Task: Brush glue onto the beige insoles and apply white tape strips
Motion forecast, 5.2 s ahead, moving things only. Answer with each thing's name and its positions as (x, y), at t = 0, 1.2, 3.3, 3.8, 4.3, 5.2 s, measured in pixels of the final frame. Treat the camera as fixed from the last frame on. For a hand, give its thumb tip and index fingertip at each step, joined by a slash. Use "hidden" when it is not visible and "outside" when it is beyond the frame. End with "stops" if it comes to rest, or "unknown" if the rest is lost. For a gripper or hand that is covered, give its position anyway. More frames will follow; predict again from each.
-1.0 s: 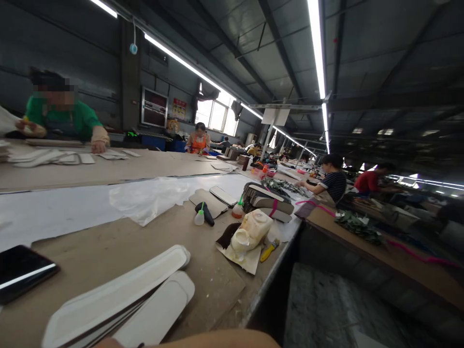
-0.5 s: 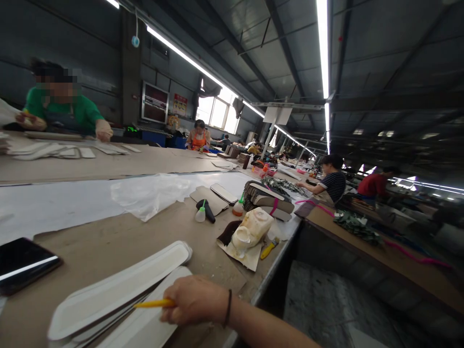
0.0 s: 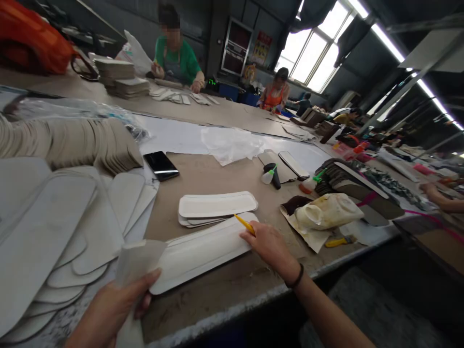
yellow-handled glue brush: (251, 230) (266, 225) (276, 225) (226, 255) (210, 248) (344, 223)
beige insole: (203, 254) (204, 257) (217, 205) stops
white tape strip: (203, 253) (204, 257) (217, 205) stops
right hand: (244, 232)/(248, 235) (257, 226)/(256, 232) (266, 218)/(263, 229) (230, 238)/(223, 248) (201, 238)/(210, 242) (338, 213)/(330, 217)

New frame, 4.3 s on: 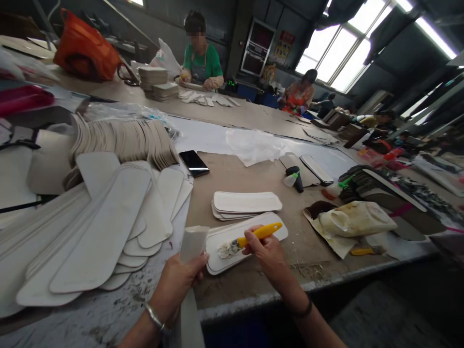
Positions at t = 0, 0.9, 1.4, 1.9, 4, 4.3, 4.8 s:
yellow-handled glue brush: (249, 239) (376, 230) (360, 218) (375, 229) (248, 275) (254, 262) (254, 251)
right hand: (244, 229)/(246, 234) (371, 219)/(359, 224) (351, 213)/(349, 218) (352, 221)/(356, 235) (247, 272)/(240, 267) (250, 260)/(242, 257) (248, 246)/(245, 249)

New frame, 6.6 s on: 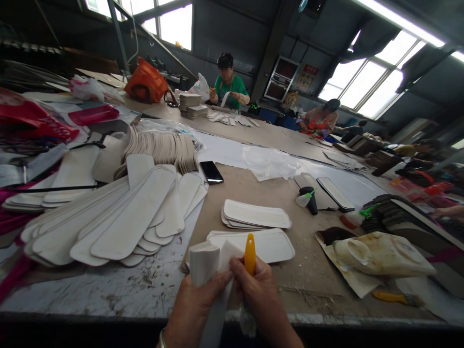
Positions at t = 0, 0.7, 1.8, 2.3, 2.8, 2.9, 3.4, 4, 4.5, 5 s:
yellow-handled glue brush: (250, 259) (279, 243) (227, 241) (292, 243) (285, 238) (284, 237) (295, 237) (295, 248) (295, 251) (308, 255)
bundle of white tape strips: (204, 276) (183, 262) (198, 250) (199, 249) (200, 248) (200, 248) (199, 249) (193, 260) (189, 261) (183, 262)
beige insole: (254, 247) (254, 247) (254, 247) (254, 247) (254, 247) (254, 247) (254, 247) (245, 249) (240, 253) (248, 253)
white tape strip: (227, 271) (273, 275) (247, 260) (246, 251) (244, 254) (244, 254) (245, 251) (246, 251) (240, 254) (248, 254)
left hand: (232, 269)/(227, 265) (206, 248)/(202, 260) (217, 247)/(206, 262) (217, 250)/(199, 276) (215, 252)/(199, 275) (215, 253)/(199, 276) (216, 252)/(203, 275) (211, 251)/(206, 263) (204, 260)/(195, 279) (206, 248)/(200, 251)
right hand: (231, 255)/(235, 270) (261, 251)/(267, 255) (223, 250)/(228, 250) (288, 246)/(287, 249) (280, 242)/(283, 244) (280, 242)/(282, 244) (290, 237)/(289, 245) (289, 245)/(286, 245) (290, 251)/(287, 256) (287, 247)/(291, 253)

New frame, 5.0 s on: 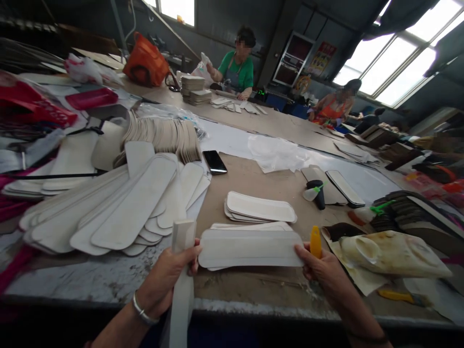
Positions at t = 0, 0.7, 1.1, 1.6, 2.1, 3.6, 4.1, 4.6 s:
yellow-handled glue brush: (315, 253) (316, 259) (313, 206) (292, 244) (252, 247) (390, 253) (414, 261) (388, 277)
bundle of white tape strips: (183, 256) (189, 243) (191, 235) (200, 243) (200, 242) hidden hidden (201, 239)
beige insole: (251, 248) (249, 243) (259, 209) stops
white tape strip: (251, 248) (248, 244) (259, 210) stops
left hand: (207, 243)/(202, 245) (215, 235)/(202, 248) (211, 231)/(201, 236) (218, 242)/(208, 253) (216, 247)/(208, 256) unknown
right hand: (293, 244)/(296, 249) (299, 238)/(301, 247) (296, 204)/(304, 213) (287, 224)/(279, 241) (245, 239)/(250, 243) (378, 250)/(375, 251) (394, 254)/(394, 257) (372, 260)/(374, 269)

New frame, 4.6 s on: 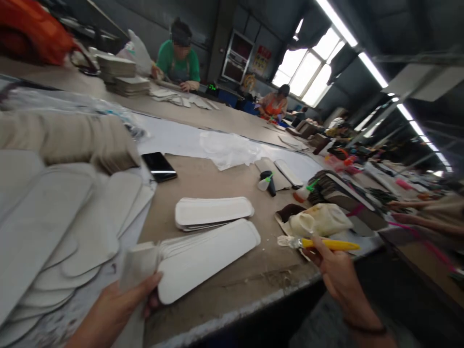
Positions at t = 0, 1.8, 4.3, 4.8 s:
yellow-handled glue brush: (318, 244) (258, 242) (275, 247) (188, 260)
bundle of white tape strips: (136, 276) (138, 280) (106, 331) (132, 298)
white tape strip: hidden hidden (273, 291) (213, 278)
left hand: (165, 268)/(157, 295) (163, 273)/(151, 305) (150, 310)/(143, 315) (160, 288)/(157, 291)
right hand: (307, 234)/(309, 239) (250, 241)/(245, 241) (246, 245)/(259, 255) (181, 286)/(197, 276)

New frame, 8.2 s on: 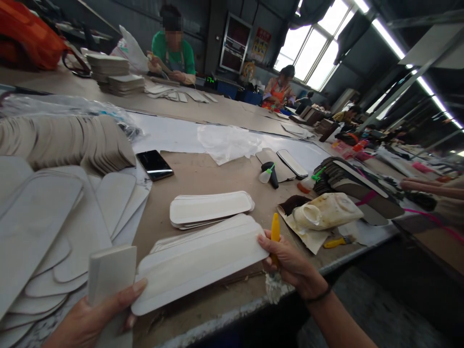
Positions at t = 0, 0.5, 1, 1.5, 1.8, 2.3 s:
yellow-handled glue brush: (275, 251) (269, 190) (221, 238) (228, 242) (258, 233) (244, 256)
bundle of white tape strips: (112, 290) (121, 249) (143, 271) (140, 273) (141, 275) (142, 279)
beige insole: (201, 265) (211, 207) stops
white tape strip: (201, 265) (211, 207) stops
left hand: (151, 277)/(131, 309) (156, 238)/(145, 262) (168, 267)/(158, 278) (164, 274)/(153, 289) (163, 271)/(153, 294) (164, 273)/(153, 302)
right hand: (260, 237)/(259, 244) (255, 189)/(265, 197) (227, 219)/(212, 235) (213, 235)/(223, 241) (244, 225)/(250, 232) (237, 249)/(234, 250)

